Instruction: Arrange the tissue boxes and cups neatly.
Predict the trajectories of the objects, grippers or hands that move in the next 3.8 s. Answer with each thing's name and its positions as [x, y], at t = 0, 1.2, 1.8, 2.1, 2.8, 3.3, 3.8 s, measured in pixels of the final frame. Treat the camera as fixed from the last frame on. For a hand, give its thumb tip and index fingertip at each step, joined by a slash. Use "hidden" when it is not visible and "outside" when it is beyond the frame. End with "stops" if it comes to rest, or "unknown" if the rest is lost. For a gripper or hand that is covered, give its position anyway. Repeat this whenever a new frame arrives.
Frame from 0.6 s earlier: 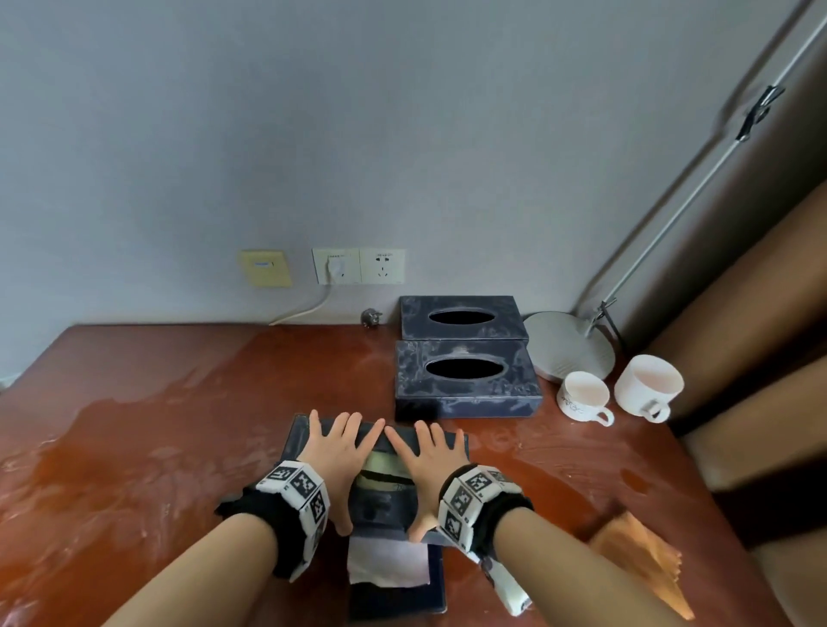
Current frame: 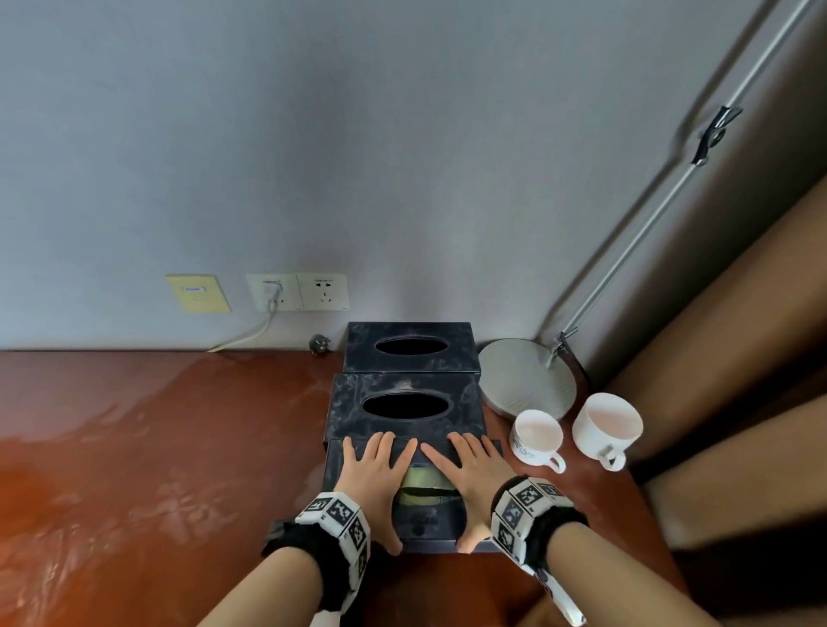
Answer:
black notepad holder with white paper: [310, 607] [310, 607] [310, 607] [310, 607] outside outside outside
left hand: [397, 545]/[413, 435] [383, 411]/[359, 349] [375, 454]/[342, 425] [345, 485]/[337, 495] [309, 573]/[316, 520] outside/[291, 586] [361, 622]/[388, 564]
right hand: [464, 547]/[424, 440] [465, 400]/[479, 365] [478, 425]/[477, 395] [468, 469]/[469, 425] [421, 547]/[425, 470] [420, 544]/[425, 467] [482, 557]/[489, 482]

